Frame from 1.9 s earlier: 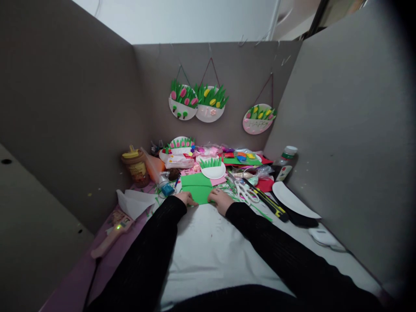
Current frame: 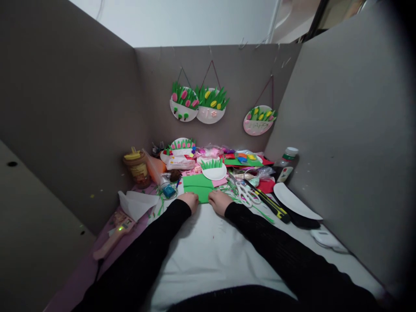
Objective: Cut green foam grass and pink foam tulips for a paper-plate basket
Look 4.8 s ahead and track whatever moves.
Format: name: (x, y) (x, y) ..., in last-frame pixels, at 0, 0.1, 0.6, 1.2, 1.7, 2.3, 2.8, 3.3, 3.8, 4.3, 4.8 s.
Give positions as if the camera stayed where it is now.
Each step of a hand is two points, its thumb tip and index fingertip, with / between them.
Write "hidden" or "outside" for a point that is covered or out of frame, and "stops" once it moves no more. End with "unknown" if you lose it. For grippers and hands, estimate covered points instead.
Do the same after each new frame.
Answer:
black and yellow utility knife: (271, 204) (271, 204) (271, 204) (271, 204) (271, 204) (255, 181) (249, 201) (250, 199) (250, 202) (247, 202) (248, 199)
left hand: (198, 200)/(196, 203) (194, 200)/(193, 203) (191, 202)/(194, 201) (186, 203)/(184, 207) (179, 194)/(182, 193) (187, 202)/(189, 203) (195, 205)/(202, 204) (199, 204)/(204, 202) (197, 205)/(204, 203) (193, 204)/(193, 198) (200, 208)/(203, 207)
right hand: (210, 200)/(210, 201) (212, 199)/(213, 201) (215, 199)/(207, 199) (218, 203)/(216, 204) (253, 187)/(249, 182) (256, 188)/(254, 182) (231, 199)/(227, 197) (229, 200)/(226, 200) (227, 202)/(223, 201) (226, 203)/(219, 198) (227, 200)/(221, 197)

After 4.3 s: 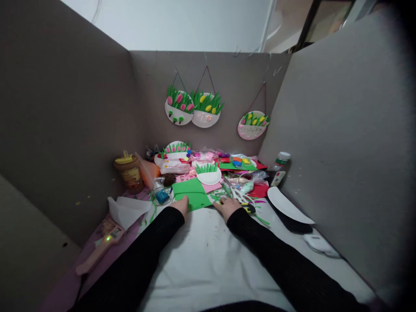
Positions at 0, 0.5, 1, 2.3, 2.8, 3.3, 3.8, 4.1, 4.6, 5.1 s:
narrow green foam strip: hidden hidden hidden hidden hidden (203, 206) (195, 199) (197, 202) (193, 199) (192, 199)
black and yellow utility knife: (242, 207) (243, 204) (242, 205) (215, 213) (235, 190) (261, 207) stops
left hand: (188, 209)/(188, 203) (195, 213)/(198, 213) (195, 214)/(198, 213) unknown
right hand: (221, 208)/(214, 203) (222, 205)/(216, 202) (220, 206)/(216, 205) (197, 221)/(194, 219) (238, 198)/(231, 187) (216, 203)/(211, 198) (205, 209)/(204, 213) stops

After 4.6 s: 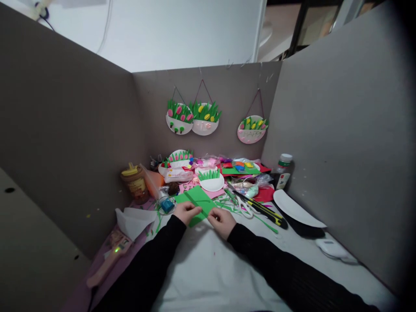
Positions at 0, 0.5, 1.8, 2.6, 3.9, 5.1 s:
narrow green foam strip: (198, 206) (196, 207) (182, 194) (172, 195) (172, 194) (175, 192)
white-handled scissors: (241, 203) (241, 203) (243, 195) (213, 221) stops
left hand: (204, 209)/(197, 215) (181, 191)/(181, 193) (196, 201)/(192, 205) (187, 193)/(187, 195) (188, 195)/(187, 198) (187, 195)/(185, 200)
right hand: (210, 217)/(211, 222) (211, 217)/(211, 221) (243, 198)/(248, 201) (217, 234)/(217, 225) (216, 235)/(216, 226) (219, 231)/(218, 224)

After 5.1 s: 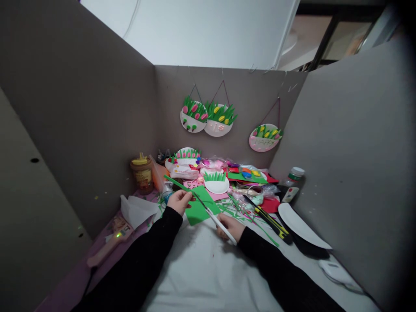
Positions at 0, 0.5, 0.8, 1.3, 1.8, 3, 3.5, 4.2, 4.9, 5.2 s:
narrow green foam strip: (182, 187) (183, 187) (183, 187) (183, 187) (184, 186) (186, 186) (188, 188) (191, 191) stops

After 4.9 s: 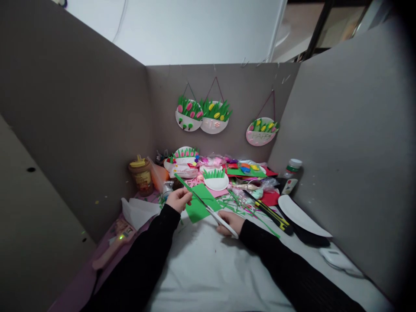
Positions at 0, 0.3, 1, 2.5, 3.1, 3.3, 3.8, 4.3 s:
narrow green foam strip: (191, 190) (192, 191) (192, 191) (196, 196) (200, 201) stops
left hand: (193, 193)/(190, 198) (195, 195)/(192, 201) (192, 192)/(189, 197) (195, 195)/(193, 201) (200, 200)/(196, 206) (196, 197)/(193, 202) stops

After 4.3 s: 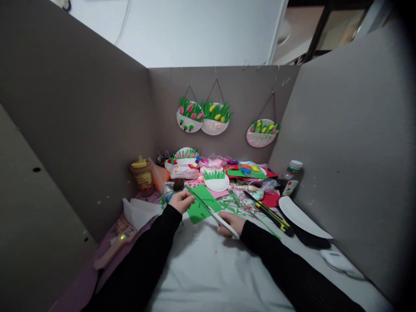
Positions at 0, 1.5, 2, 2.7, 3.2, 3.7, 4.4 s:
narrow green foam strip: (199, 202) (203, 208) (202, 212) (202, 221) (203, 223) (205, 205) (211, 215)
white-handled scissors: (217, 216) (216, 216) (217, 218) (216, 219) (216, 218) (216, 208) (221, 207)
left hand: (196, 196)/(193, 201) (195, 197)/(192, 203) (194, 199)/(190, 204) (196, 204)/(191, 209) (198, 207)/(193, 211) (196, 194)/(191, 200) (209, 207)/(204, 211)
right hand: (217, 231)/(222, 226) (218, 232)/(222, 226) (218, 233)/(222, 226) (220, 235)/(222, 228) (217, 232)/(222, 225) (224, 214)/(224, 208) (215, 224)/(215, 229)

